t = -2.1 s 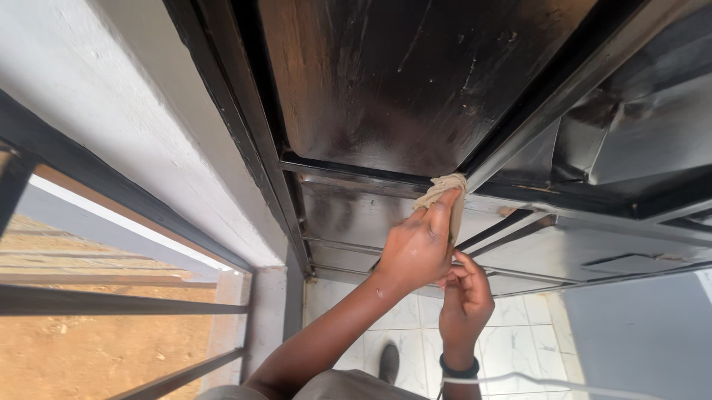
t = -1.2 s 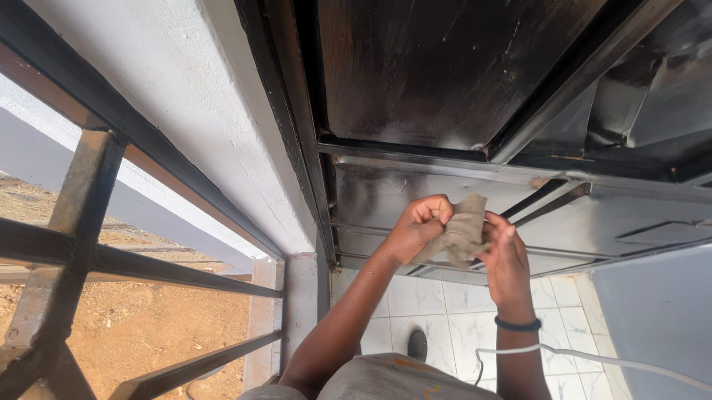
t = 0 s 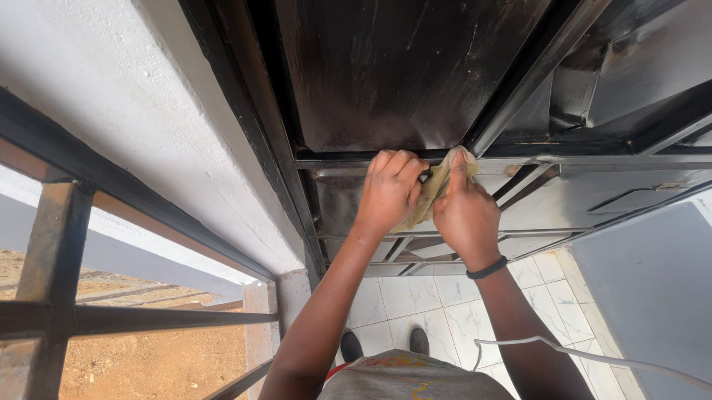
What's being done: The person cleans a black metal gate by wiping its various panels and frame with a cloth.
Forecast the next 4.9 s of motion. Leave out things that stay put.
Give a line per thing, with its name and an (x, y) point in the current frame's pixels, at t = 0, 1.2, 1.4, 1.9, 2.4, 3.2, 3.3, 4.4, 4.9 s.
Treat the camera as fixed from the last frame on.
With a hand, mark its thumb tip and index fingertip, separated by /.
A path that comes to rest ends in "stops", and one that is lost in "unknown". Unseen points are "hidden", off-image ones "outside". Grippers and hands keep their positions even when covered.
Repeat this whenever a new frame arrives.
beige cleaning cloth: (443, 180) (430, 187) (430, 192) (435, 193) (383, 167) (369, 201) (363, 190) (472, 176) (322, 170)
left hand: (415, 180)/(425, 164) (409, 182)/(424, 168) (411, 187)/(425, 169) (412, 183)/(425, 167) (373, 204)/(382, 193) (366, 222)/(357, 194) (356, 220)/(348, 187) (485, 225)/(469, 182) (359, 197)/(310, 178)
right hand: (447, 196)/(464, 154) (436, 196)/(456, 161) (433, 195)/(451, 170) (455, 188)/(461, 161) (375, 175)/(375, 165) (372, 227)/(378, 198) (369, 202)/(367, 181) (466, 218)/(449, 189) (326, 204)/(323, 177)

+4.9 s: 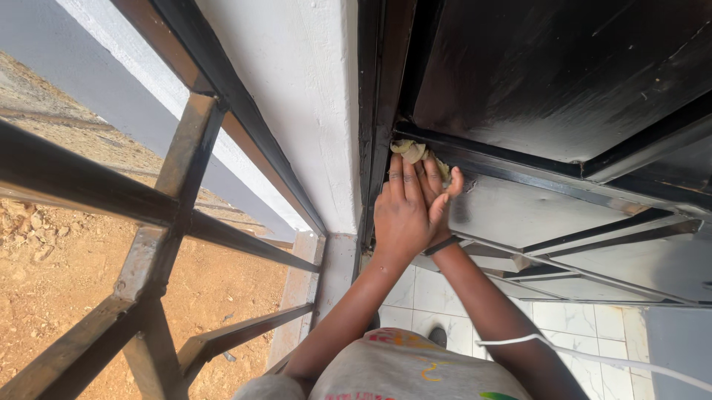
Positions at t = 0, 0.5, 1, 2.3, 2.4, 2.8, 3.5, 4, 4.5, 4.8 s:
beige cleaning cloth: (416, 154) (399, 204) (499, 233) (625, 222) (631, 222) (604, 224) (623, 215) (492, 258) (556, 287) (552, 280)
left hand: (448, 195)/(405, 159) (438, 224)/(411, 211) (496, 248)/(502, 249) (525, 218)/(549, 213) (527, 217)/(549, 211) (546, 219)/(596, 200) (538, 221)/(595, 203) (532, 213)/(598, 200) (560, 290)/(562, 259) (537, 272)/(551, 267)
right hand: (406, 189)/(411, 162) (410, 222)/(406, 212) (498, 261)/(501, 253) (613, 220)/(614, 214) (616, 221)/(618, 214) (596, 226)/(602, 218) (593, 223)/(609, 214) (512, 250)/(524, 242) (569, 294)/(573, 271) (557, 292)/(581, 279)

